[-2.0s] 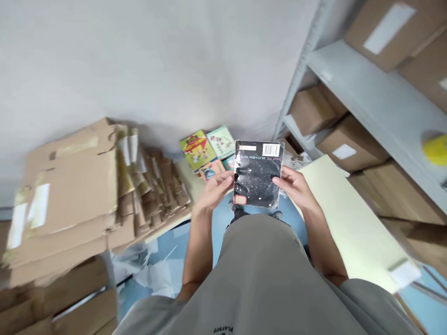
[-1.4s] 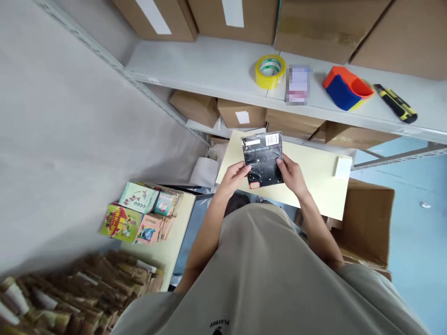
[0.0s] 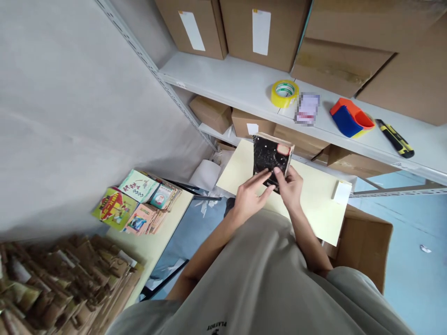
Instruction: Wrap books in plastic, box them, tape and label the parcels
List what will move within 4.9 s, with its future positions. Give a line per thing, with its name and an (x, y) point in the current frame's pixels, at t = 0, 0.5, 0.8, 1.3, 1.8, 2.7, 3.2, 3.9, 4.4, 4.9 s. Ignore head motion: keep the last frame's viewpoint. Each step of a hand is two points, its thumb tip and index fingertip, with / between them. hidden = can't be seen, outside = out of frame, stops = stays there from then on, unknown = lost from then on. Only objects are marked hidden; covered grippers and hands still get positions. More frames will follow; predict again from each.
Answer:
black 365 book: (272, 163) (274, 169) (268, 156) (267, 162) (268, 165) (271, 166) (271, 158) (269, 163) (267, 174) (271, 172)
left hand: (275, 186)/(269, 174) (260, 171)/(256, 179) (269, 173)/(266, 171) (251, 165)/(250, 163) (261, 168)/(256, 174) (255, 171)/(255, 174) (276, 180)/(270, 171) (254, 171)/(256, 169) (251, 171)/(252, 166) (252, 176)/(253, 167)
right hand: (272, 169)/(273, 170) (284, 166)/(280, 166) (265, 173)/(266, 160) (282, 163)/(273, 162) (286, 162)/(283, 156) (279, 168)/(275, 168) (267, 171)/(266, 163) (281, 169)/(274, 166) (281, 174)/(277, 165) (283, 174)/(280, 168)

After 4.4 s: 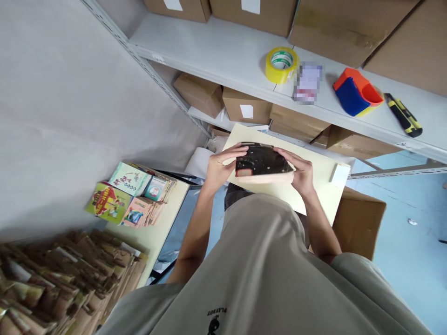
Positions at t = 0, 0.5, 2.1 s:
black 365 book: (263, 162) (267, 160) (274, 153)
left hand: (245, 159)/(246, 154) (246, 166)/(248, 155) (270, 173)/(279, 168)
right hand: (279, 161)/(274, 152) (280, 162)/(277, 154) (258, 162)/(259, 164)

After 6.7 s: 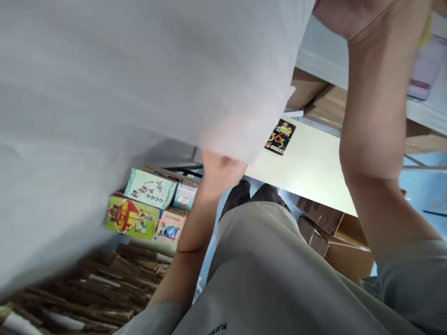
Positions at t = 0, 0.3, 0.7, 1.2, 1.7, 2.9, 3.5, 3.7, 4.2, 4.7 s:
black 365 book: (280, 137) (280, 137) (280, 137) (280, 137) (280, 137) hidden (336, 164) (340, 181) (332, 176) (331, 176)
white translucent wrapping sheet: hidden (375, 140) (309, 168) (307, 173) (301, 172) (303, 173) (315, 176) (315, 176) (308, 172) (302, 169)

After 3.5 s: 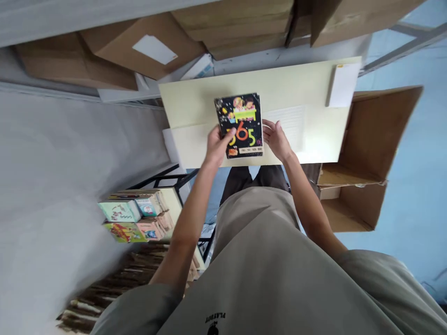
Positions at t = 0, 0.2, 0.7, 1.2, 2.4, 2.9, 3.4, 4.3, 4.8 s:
black 365 book: (240, 126) (276, 135) (272, 130) (272, 130) (271, 128) (271, 129) (273, 131) (262, 130) (242, 133)
white translucent wrapping sheet: (241, 144) (241, 144) (241, 140) (236, 138) (230, 138) (229, 137) (230, 139) (219, 147) (212, 140)
left hand: (234, 127)/(230, 126) (274, 134)/(265, 136) (269, 129)/(262, 133) (268, 130)/(261, 132) (280, 137)/(265, 130) (279, 137)/(266, 134) (283, 155)/(277, 138) (262, 148)/(265, 144) (244, 149)/(258, 157)
right hand: (270, 121)/(256, 123) (290, 134)/(286, 130) (296, 126)/(291, 130) (296, 124)/(296, 126) (273, 128)/(275, 130) (281, 116)/(286, 119) (270, 113)/(283, 119) (259, 121)/(263, 114) (239, 128)/(239, 117)

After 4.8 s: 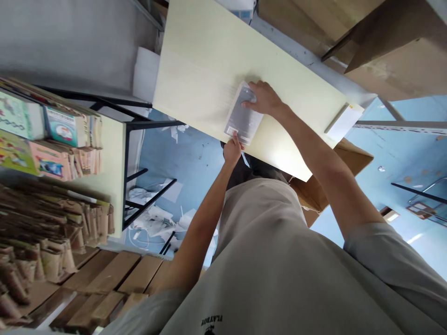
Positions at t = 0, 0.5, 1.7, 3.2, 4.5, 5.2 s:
white translucent wrapping sheet: (213, 98) (216, 94) (234, 101) (211, 97) (209, 101) (211, 102)
black and yellow utility knife: hidden hidden outside (245, 112) (237, 101) (235, 109)
left hand: (237, 130)/(244, 146) (229, 117)/(229, 111) outside (233, 126)/(240, 102) (227, 112)/(237, 99) (230, 113)/(239, 98)
right hand: (243, 107)/(249, 96) (253, 112)/(260, 101) outside (239, 119)/(249, 106) (231, 109)/(243, 92) (230, 116)/(243, 98)

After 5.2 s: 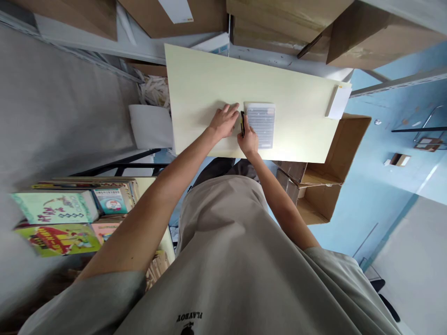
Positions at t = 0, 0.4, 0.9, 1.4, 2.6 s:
white translucent wrapping sheet: (225, 128) (225, 129) (226, 129) (227, 128) (258, 126)
black and yellow utility knife: (242, 125) (243, 129) (243, 135) (244, 144) (261, 162)
right hand: (241, 133)/(245, 114) (243, 138)/(245, 119) (244, 144)/(245, 126) (245, 152)/(245, 134) (257, 169)/(256, 150)

